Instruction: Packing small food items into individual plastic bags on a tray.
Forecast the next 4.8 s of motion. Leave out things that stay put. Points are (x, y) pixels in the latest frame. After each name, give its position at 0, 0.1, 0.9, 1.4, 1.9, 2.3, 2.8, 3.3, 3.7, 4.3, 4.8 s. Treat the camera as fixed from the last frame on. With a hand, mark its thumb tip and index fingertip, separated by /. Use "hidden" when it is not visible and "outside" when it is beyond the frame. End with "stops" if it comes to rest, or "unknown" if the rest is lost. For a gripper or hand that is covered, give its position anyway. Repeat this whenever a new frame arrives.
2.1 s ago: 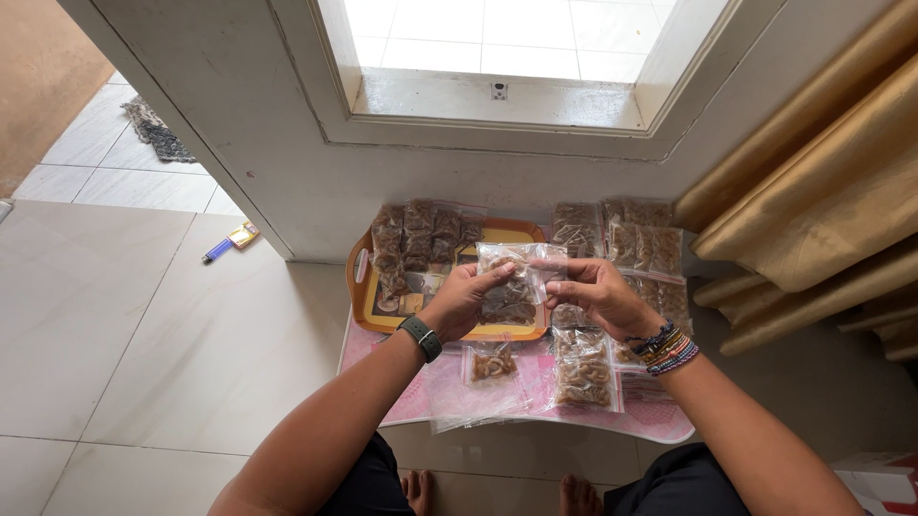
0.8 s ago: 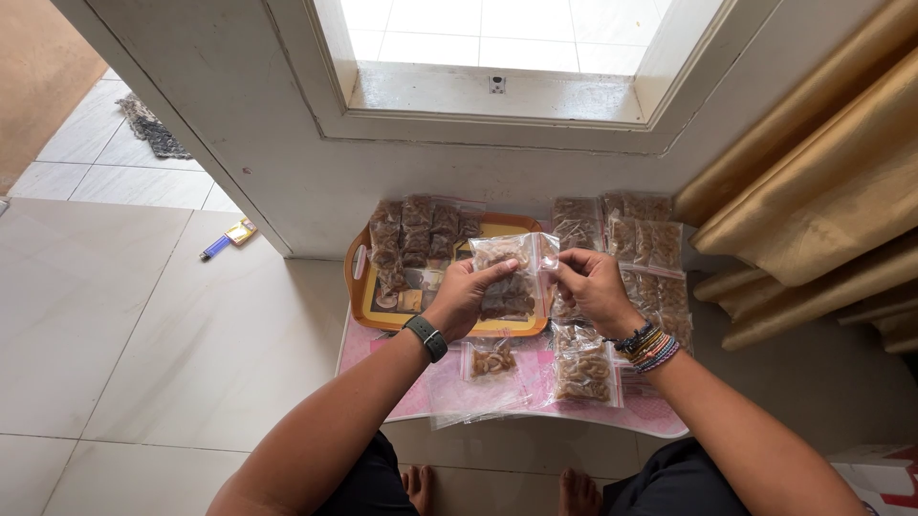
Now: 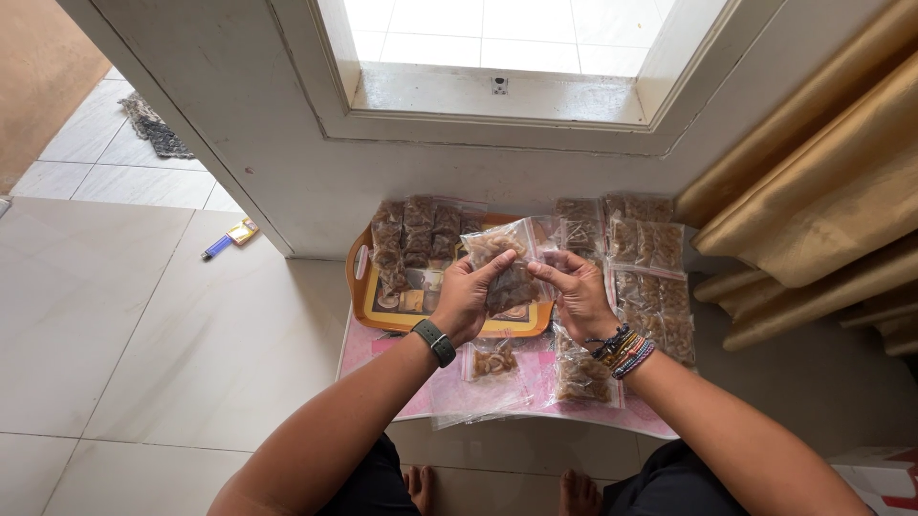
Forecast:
filled clear zip bag of snack packets: (512, 262) (513, 263) (522, 256) (533, 252) (538, 277) (532, 273) (526, 280) stops
left hand: (511, 250)/(507, 253) (512, 251)/(507, 254) (509, 249)/(510, 249) (507, 244)/(514, 243) (520, 268)/(515, 239) (527, 273)/(523, 261) (521, 269)/(517, 259) (516, 262)/(514, 250) (510, 259)/(512, 247) (496, 255)/(504, 246) (485, 257)/(498, 252)
right hand: (530, 265)/(537, 254) (532, 262)/(542, 257) (541, 250)/(537, 258) (554, 250)/(552, 245) (550, 264)/(549, 256) (556, 259)/(554, 240) (556, 255)/(552, 243) (561, 260)/(557, 247) (572, 260)/(563, 247) (588, 264)/(572, 257) (590, 266)/(578, 267)

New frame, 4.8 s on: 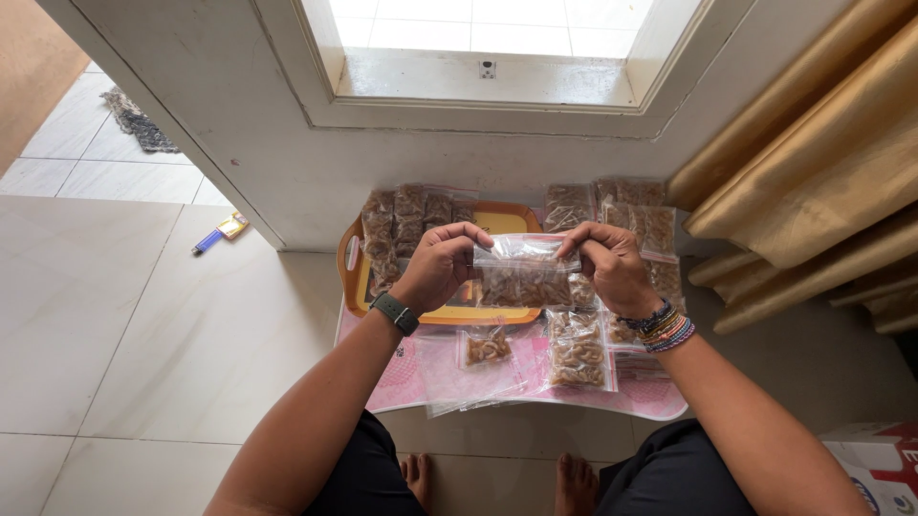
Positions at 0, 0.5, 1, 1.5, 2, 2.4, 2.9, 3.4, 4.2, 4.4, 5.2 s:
filled clear zip bag of snack packets: (522, 272) (522, 270) (517, 266) (517, 265) (515, 261) (515, 262) (527, 249) (535, 255) (520, 253) (518, 257) (533, 263)
left hand: (475, 246)/(488, 240) (489, 255)/(493, 237) (472, 241)/(485, 222) (478, 228)/(482, 233) (463, 210)/(472, 220) (511, 261)/(510, 252) (509, 259)/(518, 245) (496, 261)/(535, 241) (517, 253)/(509, 248) (519, 260)/(504, 256) (523, 261)/(513, 252)
right hand: (581, 252)/(569, 254) (562, 249)/(558, 253) (550, 263)/(557, 248) (550, 261)/(557, 246) (549, 259)/(556, 241) (549, 260)/(556, 244) (574, 216)/(530, 248) (563, 235)/(551, 240) (544, 238)/(550, 250) (536, 245)/(542, 248) (554, 255)/(555, 223)

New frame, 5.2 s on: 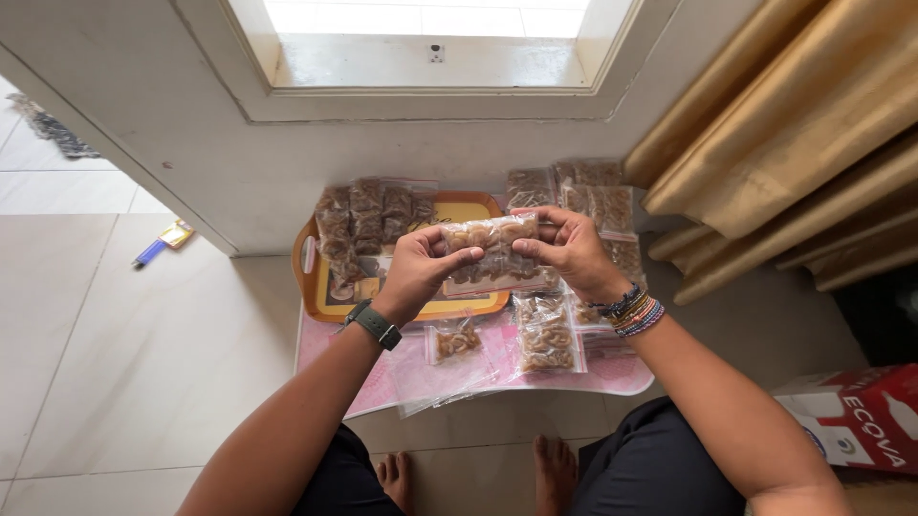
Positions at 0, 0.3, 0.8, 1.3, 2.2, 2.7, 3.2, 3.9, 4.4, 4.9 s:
filled clear zip bag of snack packets: (491, 252) (539, 232) (601, 250) stops
large clear zip bag: (439, 371) (439, 371) (439, 371) (439, 371) (444, 373) (460, 333) (459, 292) (462, 262) (416, 193) (366, 163)
left hand: (483, 251)/(472, 242) (470, 240)/(459, 220) (461, 239)/(452, 223) (451, 236)/(444, 224) (442, 374)/(431, 354) (442, 369)/(438, 353) (442, 370)/(432, 356) (471, 267)/(435, 240) (403, 206)/(403, 194) (354, 191)/(355, 184)
right hand: (513, 243)/(513, 211) (563, 221)/(564, 188) (622, 242)/(626, 219) (625, 245)/(643, 215) (458, 322)/(461, 309) (476, 303)/(483, 302) (483, 258)/(477, 261) (517, 237)/(514, 226) (493, 225)/(489, 218) (369, 254)/(384, 236)

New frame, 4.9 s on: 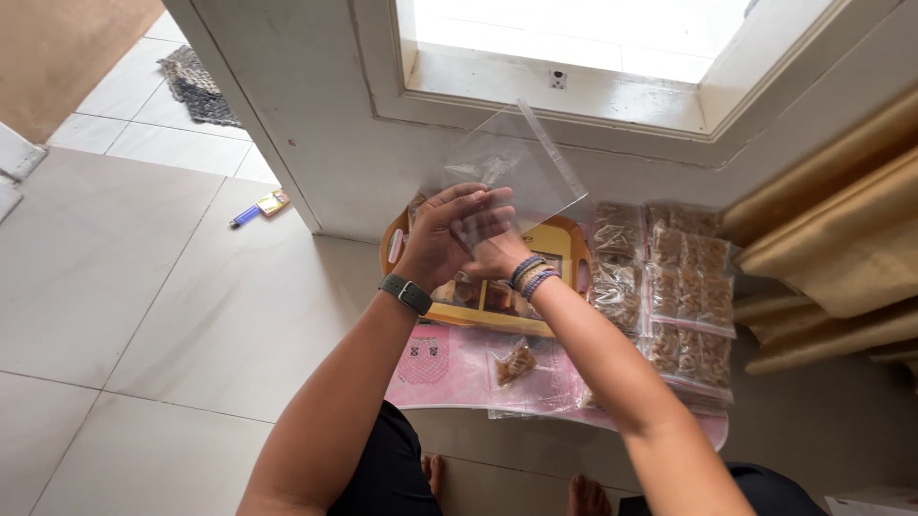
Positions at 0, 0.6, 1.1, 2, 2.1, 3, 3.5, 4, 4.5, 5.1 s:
large clear zip bag: (509, 172) (482, 187) (522, 222) (537, 242) (543, 247) (569, 265) (564, 269) (566, 260) (572, 262) (572, 271)
small packet of brown snacks: hidden hidden (530, 283) (599, 269) (608, 271) (623, 275) (625, 273) (633, 256) (611, 270) (585, 284)
left hand: (477, 195)/(479, 189) (471, 195)/(476, 191) (510, 227)/(511, 216) (527, 242)/(529, 234) (533, 251)/(534, 239) (555, 273)/(561, 263) (546, 270)/(549, 261) (544, 256)/(544, 255) (554, 262)/(555, 258) (560, 275)/(559, 272)
right hand: (456, 255)/(472, 241) (482, 270)/(481, 260) (546, 283)/(537, 265) (618, 258)/(610, 237) (615, 256)/(610, 242) (613, 276)/(611, 261) (618, 279)/(619, 271) (620, 269)/(633, 239) (609, 279)/(616, 252) (609, 272)/(599, 260)

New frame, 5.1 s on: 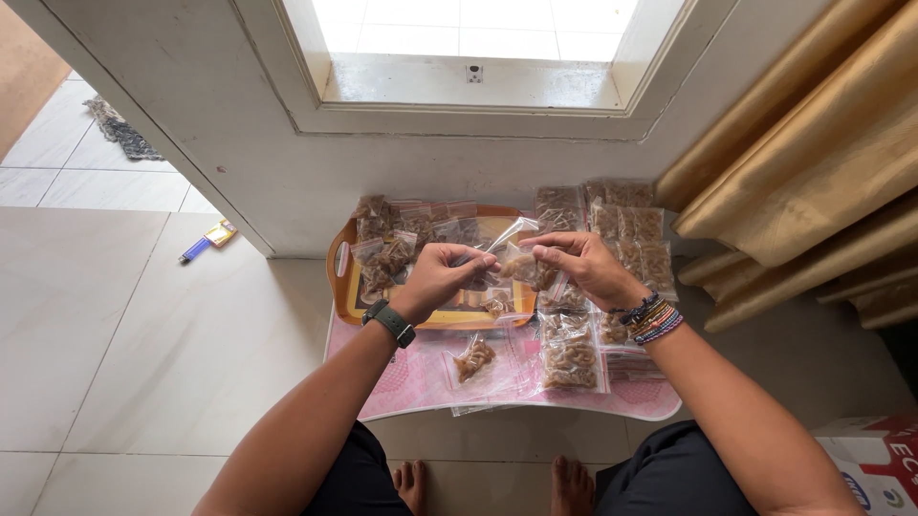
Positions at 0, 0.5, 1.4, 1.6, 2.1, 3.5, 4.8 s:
large clear zip bag: (492, 255) (495, 256) (504, 251) (509, 251) (512, 258) (484, 214) (468, 208)
small packet of brown snacks: (519, 265) (515, 264) (504, 266) (509, 264) (503, 278) (480, 248) (470, 242)
small packet of brown snacks: (498, 307) (498, 307) (498, 307) (498, 307) (498, 307) (498, 307) (526, 256)
left hand: (492, 260)/(493, 257) (499, 274)/(493, 246) (505, 291)/(504, 259) (501, 295)/(505, 269) (502, 298)/(510, 274) (483, 254)/(483, 241) (462, 224)/(470, 224)
right hand: (539, 250)/(530, 240) (522, 272)/(516, 243) (526, 262)/(519, 244) (531, 257)/(523, 244) (522, 276)/(513, 259) (509, 289)/(502, 278) (525, 266)/(527, 235)

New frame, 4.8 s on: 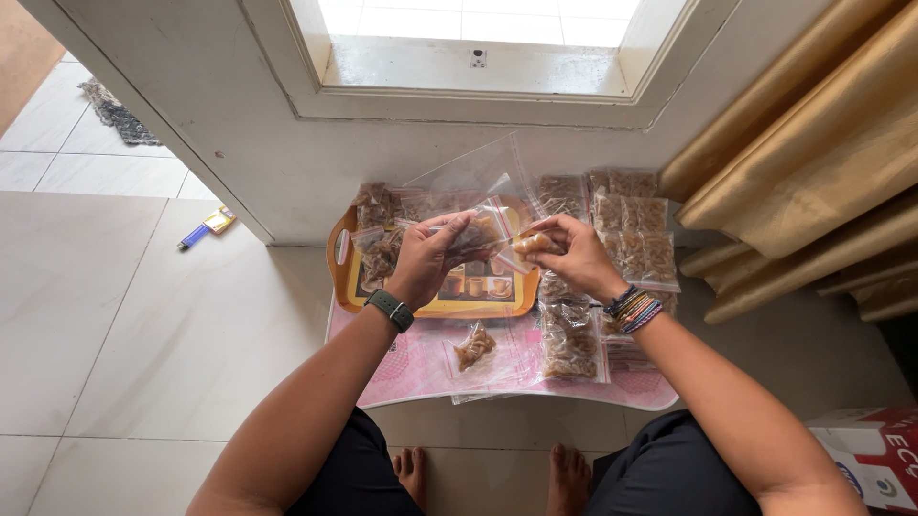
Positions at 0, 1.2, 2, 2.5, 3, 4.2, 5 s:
large clear zip bag: (473, 198) (474, 196) (477, 204) (474, 216) (487, 227) (490, 244) (494, 250)
small packet of brown snacks: (475, 232) (481, 226) (480, 232) (481, 241) (483, 252) (487, 271) (489, 271)
small packet of brown snacks: (531, 247) (563, 218) (560, 230) (557, 223) (554, 224) (521, 233) (515, 228)
left hand: (467, 214)/(475, 214) (461, 215)/(474, 207) (463, 214)/(478, 209) (468, 216)/(479, 209) (472, 216)/(489, 212) (488, 225)/(500, 232) (479, 214)/(502, 238)
right hand: (529, 257)/(532, 226) (545, 227)/(553, 216) (546, 217)/(549, 223) (555, 222)/(557, 208) (550, 229)/(556, 208) (544, 242)/(531, 216) (542, 239)/(521, 227)

